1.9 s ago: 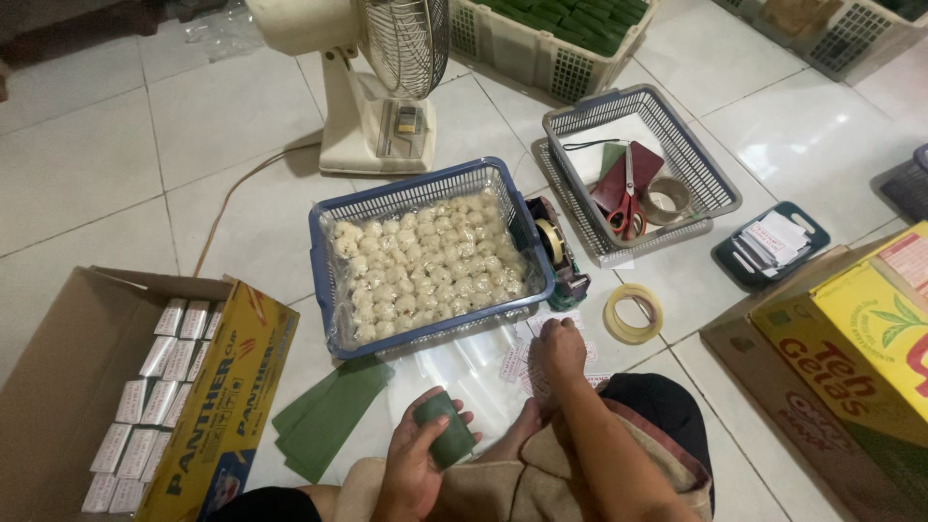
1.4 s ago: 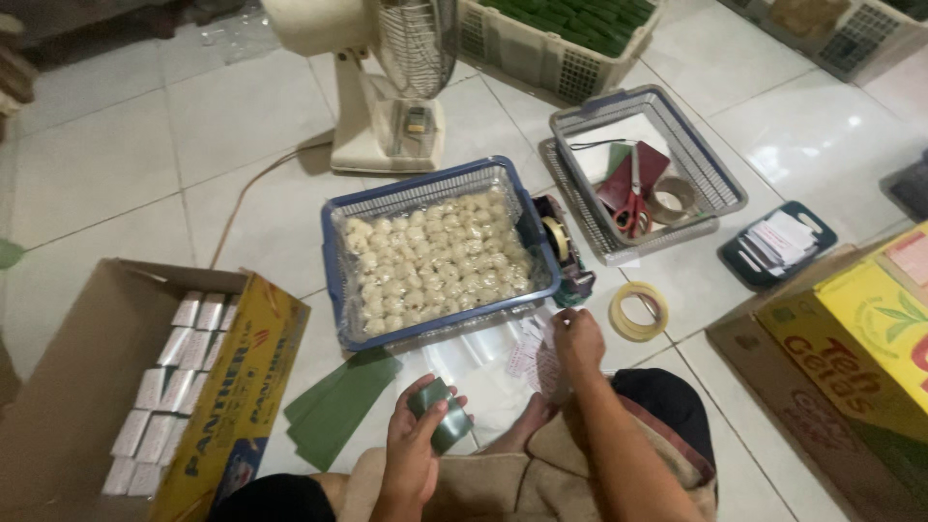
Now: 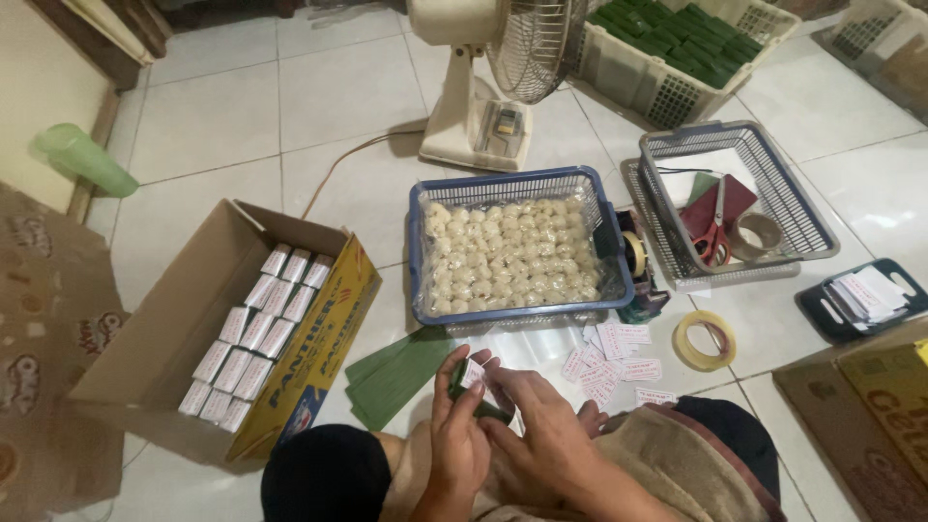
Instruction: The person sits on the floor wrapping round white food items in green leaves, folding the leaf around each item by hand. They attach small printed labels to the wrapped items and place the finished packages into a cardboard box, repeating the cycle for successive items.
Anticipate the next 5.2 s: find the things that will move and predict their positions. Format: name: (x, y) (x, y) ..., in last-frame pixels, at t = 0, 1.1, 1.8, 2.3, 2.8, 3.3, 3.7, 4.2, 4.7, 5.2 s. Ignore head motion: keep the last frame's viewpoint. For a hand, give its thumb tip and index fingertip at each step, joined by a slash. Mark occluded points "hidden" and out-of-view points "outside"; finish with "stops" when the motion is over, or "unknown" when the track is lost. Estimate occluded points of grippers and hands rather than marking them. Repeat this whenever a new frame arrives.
green leaf-wrapped package: (478, 394) (546, 396) (539, 375) (512, 388) (348, 358) (287, 380) (320, 427) (317, 440) stops
small white printed label: (473, 374) hidden (536, 363) (508, 374) (348, 354) (287, 377) (320, 425) (317, 440) stops
left hand: (478, 393)/(466, 358) (537, 407)/(530, 395) (536, 406)/(533, 401) (510, 410)/(504, 401) (362, 363)/(350, 349) (303, 384)/(276, 381) (321, 440)/(312, 428) (329, 433)/(313, 444) (320, 446)/(300, 452) (309, 480)/(306, 467)
right hand: (491, 425)/(492, 368) (652, 306)/(646, 307) (577, 381)/(566, 360) (527, 403)/(516, 369) (402, 368)/(396, 313) (351, 439)/(332, 412) (354, 437)/(331, 413) (362, 431)/(336, 412) stops

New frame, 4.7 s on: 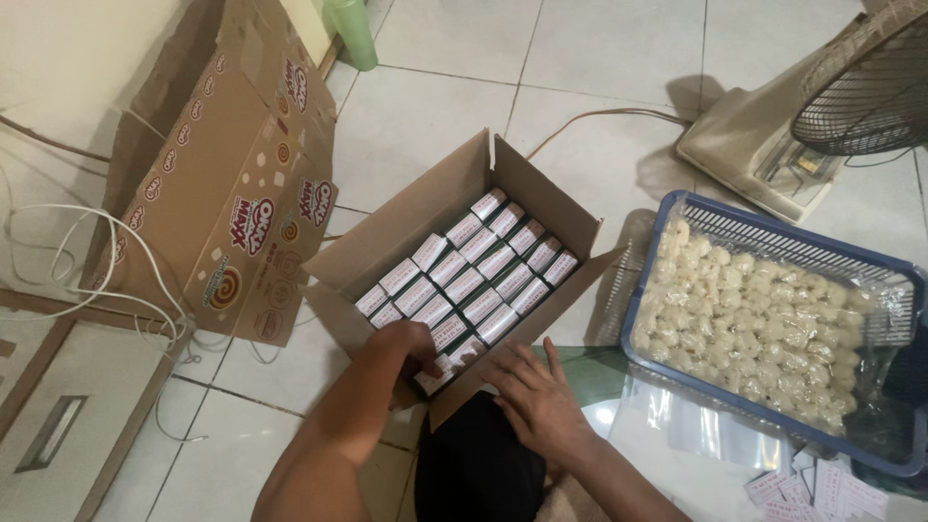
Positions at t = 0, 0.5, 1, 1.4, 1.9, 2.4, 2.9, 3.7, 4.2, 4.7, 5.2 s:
clear plastic wrapping sheet: hidden hidden hidden (686, 475) (666, 462) (673, 462) (620, 426) (622, 217) (626, 241) (690, 379) (677, 406)
round white food item: hidden hidden hidden hidden hidden hidden hidden (632, 234) (618, 261) (692, 402) (684, 418)
left hand: (445, 382)/(422, 375) (421, 404)/(420, 388) (555, 311)/(545, 291) (661, 488)/(669, 482) (652, 469)/(644, 451) (662, 458)/(650, 453) (617, 397)/(615, 393) (626, 243)/(625, 243) (626, 279)/(629, 274) (666, 388)/(672, 381) (651, 398)/(664, 397)
right hand: (501, 404)/(484, 374) (499, 402)/(480, 371) (620, 435)/(609, 408) (721, 467)/(720, 456) (703, 443)/(707, 429) (714, 440)/(712, 427) (662, 434)/(654, 437) (630, 455)/(629, 453) (635, 450)/(637, 449) (700, 423)/(713, 400) (699, 432)/(700, 401)

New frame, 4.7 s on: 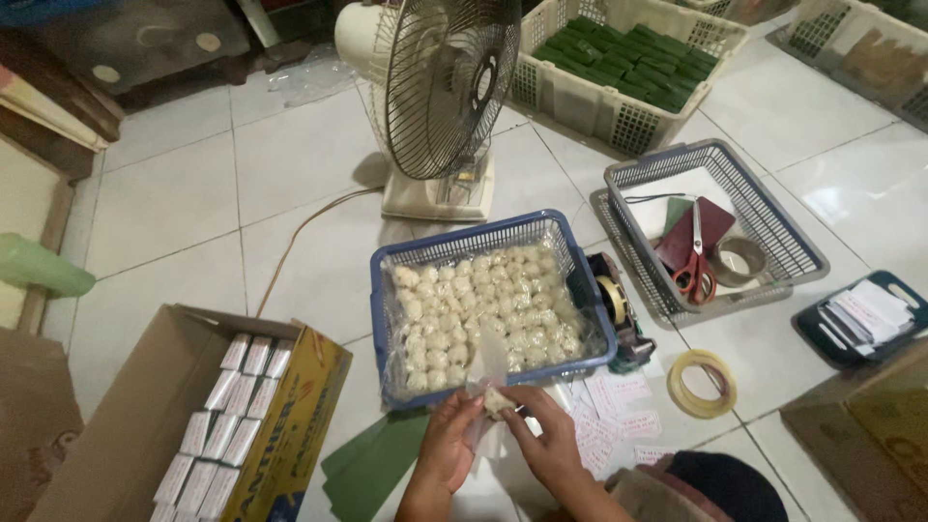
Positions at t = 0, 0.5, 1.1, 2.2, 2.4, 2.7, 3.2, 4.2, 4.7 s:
clear plastic wrapping sheet: (487, 383) (470, 419) (469, 431) (496, 441) (482, 439) (501, 440) (522, 428) (472, 453) hidden
round white food item: (497, 400) (478, 425) (450, 430) (493, 439) (482, 439) (504, 443) (525, 429) (473, 453) hidden
green leaf strip: (374, 464) (374, 464) (374, 464) (374, 464) (374, 464) (374, 464) (368, 446) (458, 499) (452, 467)
left hand: (478, 402)/(481, 392) (445, 428)/(459, 418) (459, 426)/(427, 384) (495, 428)/(484, 409) (492, 431)/(476, 419) (406, 449)/(378, 438) (363, 450)/(357, 452) (423, 427)/(473, 407) (462, 437)/(452, 413)
right hand: (506, 415)/(504, 390) (490, 429)/(483, 403) (513, 423)/(484, 405) (500, 460)/(512, 413) (498, 461)/(505, 418) (517, 442)/(505, 436) (530, 439)/(531, 416) (480, 458)/(480, 435) (476, 448)/(488, 403)

